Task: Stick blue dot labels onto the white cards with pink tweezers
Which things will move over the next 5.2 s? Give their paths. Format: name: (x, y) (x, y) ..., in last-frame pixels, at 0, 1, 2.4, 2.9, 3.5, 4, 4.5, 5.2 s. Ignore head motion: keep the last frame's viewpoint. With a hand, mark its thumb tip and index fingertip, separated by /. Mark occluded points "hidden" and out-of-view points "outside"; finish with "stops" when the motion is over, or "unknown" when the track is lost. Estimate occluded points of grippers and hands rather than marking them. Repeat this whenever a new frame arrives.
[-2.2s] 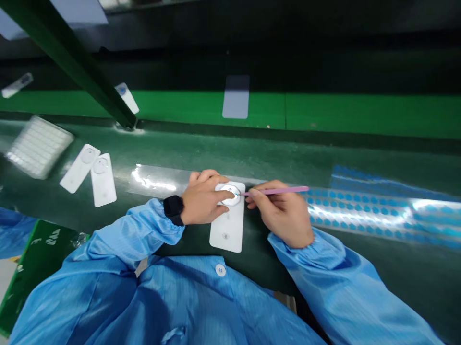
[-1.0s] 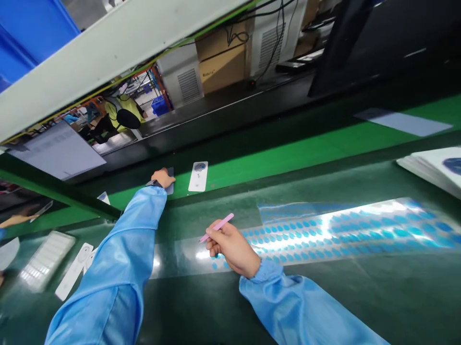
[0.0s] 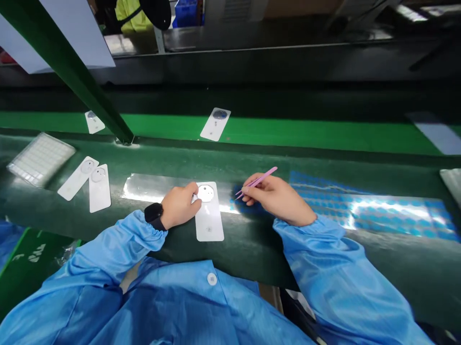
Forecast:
pink tweezers: (256, 182) (257, 180) (237, 183) (237, 183) (237, 183) (239, 184) (241, 195) (240, 198)
white card: (208, 212) (216, 222) (214, 226) stops
left hand: (197, 201)/(197, 196) (213, 217)/(213, 203) (213, 220)/(204, 210) (213, 220)/(207, 210) (213, 216)/(215, 208) stops
right hand: (236, 190)/(244, 191) (242, 184)/(246, 191) (219, 188)/(225, 194) (219, 189)/(225, 195) (217, 189)/(225, 195) (219, 189)/(225, 194) (222, 196)/(224, 203) (221, 198)/(223, 205)

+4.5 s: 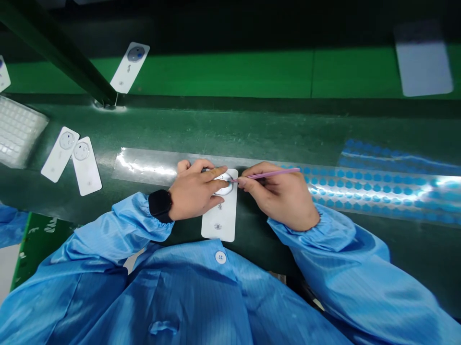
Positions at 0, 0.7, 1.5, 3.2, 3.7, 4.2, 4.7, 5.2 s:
pink tweezers: (265, 175) (263, 179) (264, 178) (275, 156) (278, 154) (283, 151) (306, 164) (291, 171)
white card: (220, 205) (220, 204) (221, 204) (162, 41) stops
white card: (423, 59) (423, 59) (423, 59) (318, 66) outside (225, 210) (221, 206) (221, 204)
left hand: (222, 198)/(226, 186) (222, 198)/(222, 186) (219, 199)/(218, 184) (315, 65)/(304, 49) (250, 4)/outside (198, 164)/(204, 156) (216, 193)/(220, 175) unknown
right hand: (238, 177)/(239, 184) (235, 180)/(237, 187) (237, 179)/(239, 185) (259, 157)/(255, 160) (259, 155)/(256, 159) (259, 157)/(260, 153) (270, 170)/(274, 171) (260, 181)/(267, 183)

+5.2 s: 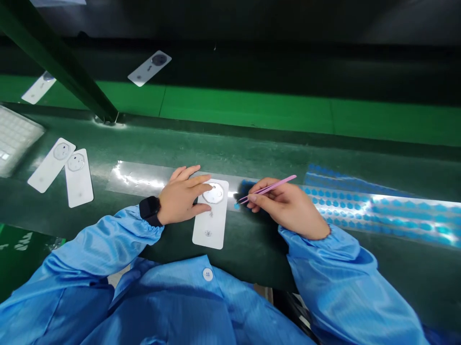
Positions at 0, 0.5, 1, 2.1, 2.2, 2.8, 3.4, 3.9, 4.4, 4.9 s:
pink tweezers: (267, 189) (265, 187) (249, 175) (248, 174) (248, 174) (246, 175) (249, 183) (249, 188) stops
right hand: (243, 196)/(250, 198) (248, 192)/(251, 197) (225, 177)/(232, 185) (222, 178)/(230, 186) (222, 178)/(230, 185) (222, 179)/(229, 186) (227, 185)/(231, 192) (228, 190)/(231, 197) (227, 188)/(227, 194) (227, 188)/(227, 193)

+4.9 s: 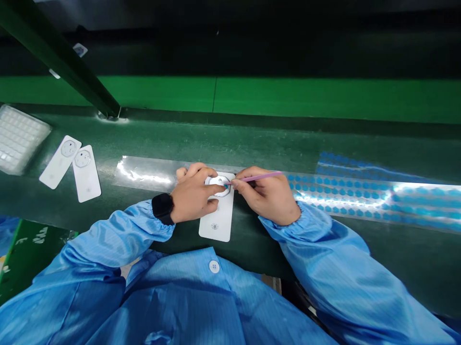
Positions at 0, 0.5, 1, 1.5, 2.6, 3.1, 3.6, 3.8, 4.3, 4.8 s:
pink tweezers: (255, 178) (258, 177) (257, 176) (271, 163) (268, 164) (277, 161) (278, 160) (278, 158) (275, 159) (331, 153)
white card: (217, 207) (216, 207) (216, 207) (215, 196) (125, 52) stops
white card: (86, 173) (86, 173) (86, 173) (86, 173) (123, 178) (170, 180) (131, 179) (117, 198) (81, 236) (163, 209)
clear sheet of blue dot labels: (346, 196) (346, 196) (346, 196) (346, 196) (346, 196) (410, 214) (348, 208) (348, 208) (378, 209) (401, 204)
left hand: (215, 199)/(223, 191) (214, 199)/(223, 192) (214, 198)/(223, 192) (217, 199)/(220, 175) (138, 189)/(138, 174) (189, 202)/(191, 179) (145, 195)/(143, 163) (128, 203)/(131, 185) (96, 228)/(80, 221) (159, 202)/(150, 182)
right hand: (234, 179)/(234, 185) (237, 179)/(237, 187) (236, 180)/(238, 188) (247, 165)/(250, 171) (243, 170)/(245, 174) (256, 162)/(260, 166) (256, 161)/(262, 167) (254, 161)/(261, 167) (255, 161)/(262, 163) (286, 155)/(297, 158)

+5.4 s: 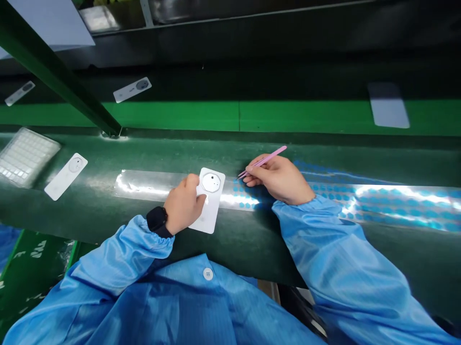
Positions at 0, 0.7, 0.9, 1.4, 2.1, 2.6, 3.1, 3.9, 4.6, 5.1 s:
pink tweezers: (261, 163) (264, 163) (267, 162) (239, 169) (237, 174) (239, 174) (237, 175) (237, 174) (238, 183) (237, 186)
white card: (207, 200) (205, 206) (201, 201) (210, 209) (207, 211) stops
left hand: (199, 196)/(198, 188) (202, 208)/(205, 198) (202, 204)/(201, 194) (204, 203)/(206, 186) (204, 202)/(210, 191) (203, 202)/(211, 190) (204, 202)/(209, 191) (202, 199)/(211, 196) stops
right hand: (238, 169)/(247, 170) (243, 165)/(251, 170) (247, 165)/(251, 171) (215, 170)/(225, 177) (215, 177)/(224, 183) (216, 178)/(224, 183) (214, 178)/(223, 184) (215, 178)/(223, 184) (217, 185)/(220, 191) (215, 186)/(219, 193)

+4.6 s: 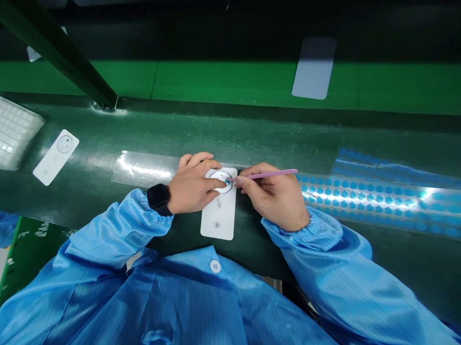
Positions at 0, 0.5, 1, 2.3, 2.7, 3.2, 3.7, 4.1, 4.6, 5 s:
pink tweezers: (265, 175) (264, 179) (266, 178) (265, 175) (262, 173) (270, 166) (275, 160) (271, 161) (273, 158) (346, 151)
white card: (219, 203) (218, 203) (218, 204) (218, 204) (217, 203) (218, 202) (217, 158) (259, 33) stops
white card: (314, 68) (314, 68) (314, 68) (314, 68) (314, 68) (314, 68) (314, 68) (272, 47) (217, 20) (215, 195)
left hand: (218, 192)/(224, 188) (218, 191)/(224, 190) (218, 191)/(224, 190) (217, 190)/(224, 189) (215, 189)/(221, 188) (215, 194)/(220, 183) (212, 146)/(223, 128) (232, 39)/(226, 16) (193, 26)/(195, 20) (192, 168)/(195, 163)
right hand: (236, 177)/(239, 183) (235, 178)/(237, 185) (238, 178)/(240, 185) (239, 177)/(240, 184) (239, 176)/(240, 182) (243, 168)/(247, 175) (253, 162)/(250, 168) (254, 163)/(250, 168) (256, 159)/(252, 163) (306, 153)/(296, 156)

